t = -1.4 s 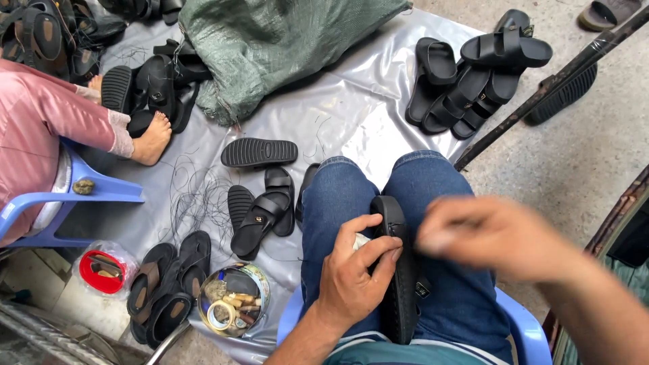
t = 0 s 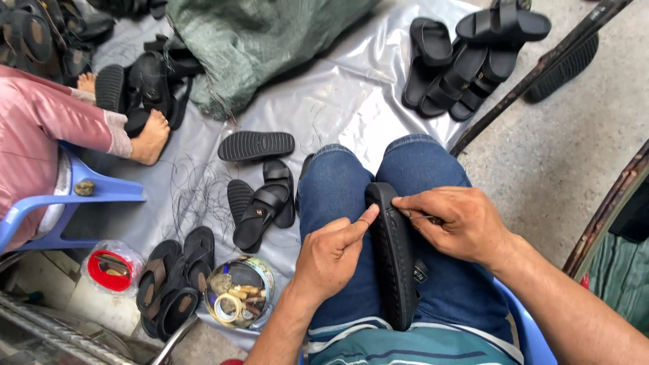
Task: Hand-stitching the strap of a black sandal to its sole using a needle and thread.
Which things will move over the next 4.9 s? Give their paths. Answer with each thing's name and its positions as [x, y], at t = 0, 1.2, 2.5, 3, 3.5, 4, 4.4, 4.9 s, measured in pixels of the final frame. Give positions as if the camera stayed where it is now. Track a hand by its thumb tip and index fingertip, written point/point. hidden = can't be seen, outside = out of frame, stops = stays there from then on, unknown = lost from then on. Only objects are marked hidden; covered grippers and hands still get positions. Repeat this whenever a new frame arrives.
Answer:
black sandal with buckle strap: [393, 255] [392, 253] [389, 229] [389, 228] [394, 225] stops
red thread snips: hidden [610, 285] [400, 190] [427, 179] [409, 190] stops
wooden-handled stitching awl: [430, 218] hidden hidden [454, 187] [438, 196] [433, 195] stops
left hand: [357, 235]/[375, 208] [393, 194]/[398, 191] [373, 171]/[376, 180] [350, 167]/[321, 137] [378, 190]/[377, 186] [372, 191]/[374, 191] [377, 186]/[376, 189] [369, 189]/[372, 193]
right hand: [409, 213]/[395, 203] [604, 260]/[599, 254] [395, 197]/[394, 190] [420, 192]/[420, 174] [407, 198]/[401, 183] [400, 195]/[398, 187] stops

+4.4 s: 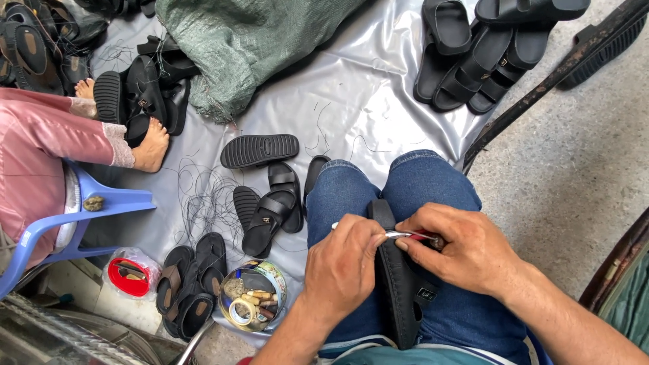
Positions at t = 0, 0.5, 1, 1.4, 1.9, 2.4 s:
black sandal with buckle strap: [398, 275] [397, 274] [399, 278] [396, 277] [414, 280] [418, 281]
red thread snips: [411, 235] [411, 235] [412, 239] [455, 229] [476, 231] [440, 224]
wooden-handled stitching awl: [436, 242] [440, 242] [434, 245] [489, 237] [515, 240] hidden
left hand: [378, 237]/[378, 236] [369, 240]/[373, 241] [384, 244]/[386, 247] [369, 250]/[370, 230] [401, 231]/[406, 223] [414, 236]/[415, 228]
right hand: [401, 243]/[403, 234] [402, 245]/[401, 232] [402, 245]/[404, 237] [447, 242]/[447, 221] [469, 245]/[467, 223] [443, 233]/[454, 223]

